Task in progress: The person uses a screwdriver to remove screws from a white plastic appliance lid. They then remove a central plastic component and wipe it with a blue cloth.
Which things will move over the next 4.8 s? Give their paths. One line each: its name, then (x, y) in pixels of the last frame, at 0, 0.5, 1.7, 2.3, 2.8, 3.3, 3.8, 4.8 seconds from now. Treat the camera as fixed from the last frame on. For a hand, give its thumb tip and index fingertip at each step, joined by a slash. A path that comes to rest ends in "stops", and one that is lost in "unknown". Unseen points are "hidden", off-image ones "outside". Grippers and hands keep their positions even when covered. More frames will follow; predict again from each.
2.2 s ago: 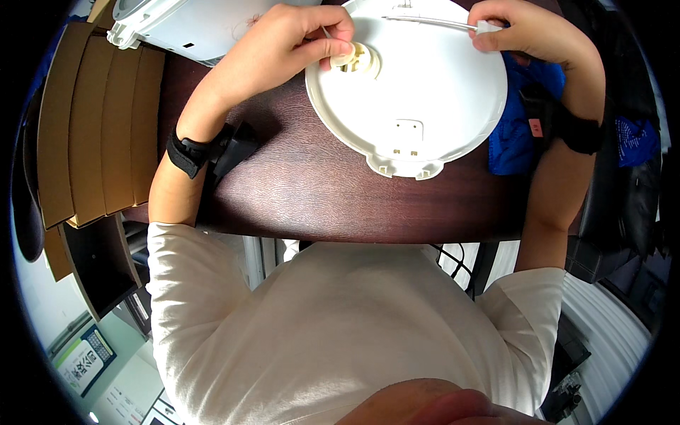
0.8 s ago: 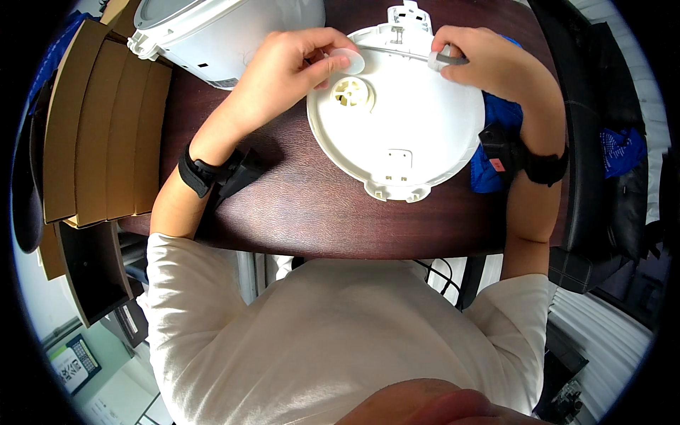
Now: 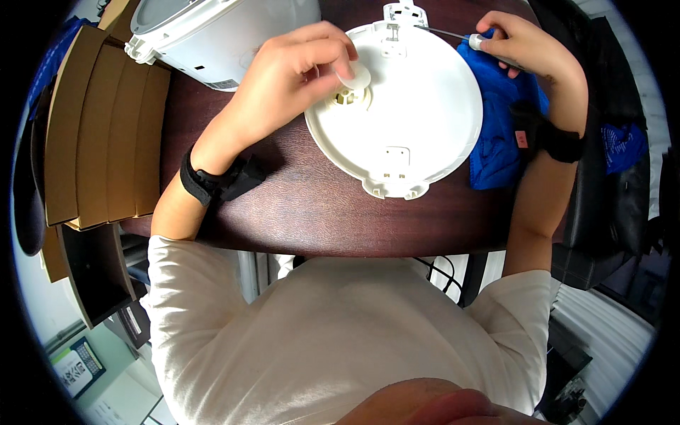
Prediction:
screwdriver with white and gray handle: (471, 39) (462, 37) (530, 61) stops
small translucent plastic disc: (355, 75) (363, 83) (361, 90) (359, 93) (352, 93) (418, 115) (383, 120) (363, 96)
blue cloth: (497, 115) (497, 115) (497, 115) (504, 113) (549, 134) (544, 189) (466, 171) (437, 154)
left hand: (338, 75)/(343, 72) (345, 82)/(351, 79) (352, 116)/(364, 92) (350, 110)/(363, 78) (353, 99)/(351, 70) (408, 121)/(415, 97) (370, 112)/(389, 105) (341, 85)/(361, 78)
right hand: (478, 37)/(481, 27) (475, 40)/(473, 27) (541, 65)/(540, 56) (468, 68)/(471, 55) (620, 120)/(599, 97) (628, 157)/(609, 141) (405, 131)/(406, 97) (437, 123)/(419, 94)

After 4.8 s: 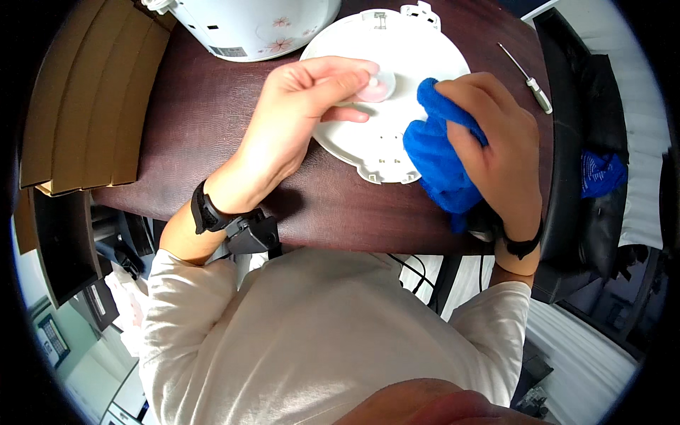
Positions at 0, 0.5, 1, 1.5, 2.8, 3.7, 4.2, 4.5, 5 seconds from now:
small translucent plastic disc: (375, 85) (386, 98) (383, 105) (383, 93) (397, 124) (397, 120) (386, 106) (388, 119) (394, 116)
blue cloth: (444, 151) (436, 162) (425, 157) (444, 167) (451, 167) (444, 167) (436, 159) (438, 161) (454, 160)
left hand: (357, 71)/(375, 68) (367, 87)/(386, 87) (368, 94)/(386, 92) (353, 81)/(377, 78) (376, 101)/(392, 109) (376, 107)/(388, 110) (365, 91)/(380, 88) (380, 109)/(391, 100) (383, 113)/(398, 115)
right hand: (444, 122)/(435, 93) (423, 138)/(406, 109) (420, 130)/(416, 100) (428, 148)/(419, 125) (425, 167)/(423, 149) (417, 168)/(405, 139) (430, 134)/(428, 104) (412, 140)/(412, 113) (417, 126)/(418, 98)

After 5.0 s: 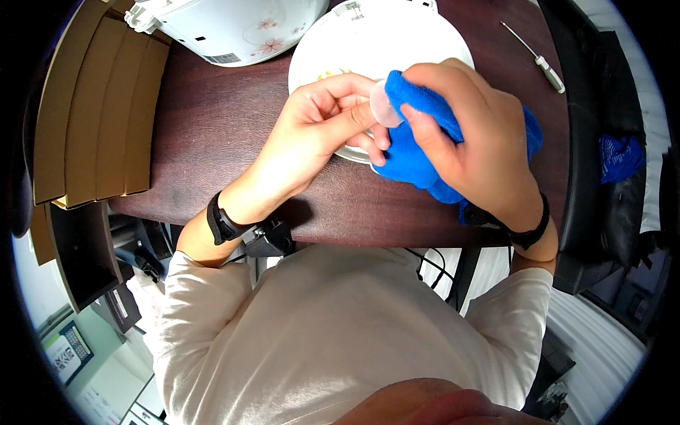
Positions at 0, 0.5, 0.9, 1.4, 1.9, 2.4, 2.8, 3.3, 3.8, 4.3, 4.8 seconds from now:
small translucent plastic disc: (387, 103) (378, 106) (384, 100) (381, 109) (370, 92) (378, 104) (376, 92) (383, 113) (381, 105) (376, 96) (379, 115)
blue cloth: (444, 143) (457, 138) (456, 142) (455, 144) (463, 150) (459, 145) (452, 155) (446, 143) (457, 139) (447, 156) (456, 142)
left hand: (374, 101)/(392, 102) (374, 104)/(390, 108) (369, 96)/(389, 100) (369, 107)/(395, 105) (353, 89)/(381, 93) (362, 99)/(386, 101) (359, 90)/(383, 92) (371, 107)/(392, 108) (367, 101)/(387, 94) (361, 91)/(381, 92) (375, 113)/(397, 109)
right hand: (411, 112)/(406, 82) (404, 137)/(385, 103) (414, 159)/(391, 131) (415, 139)/(400, 105) (428, 159)/(410, 131) (409, 151)/(399, 123) (423, 144)/(411, 118) (411, 127)/(397, 96) (404, 160)/(387, 128) (432, 128)/(420, 103) (409, 143)/(393, 113)

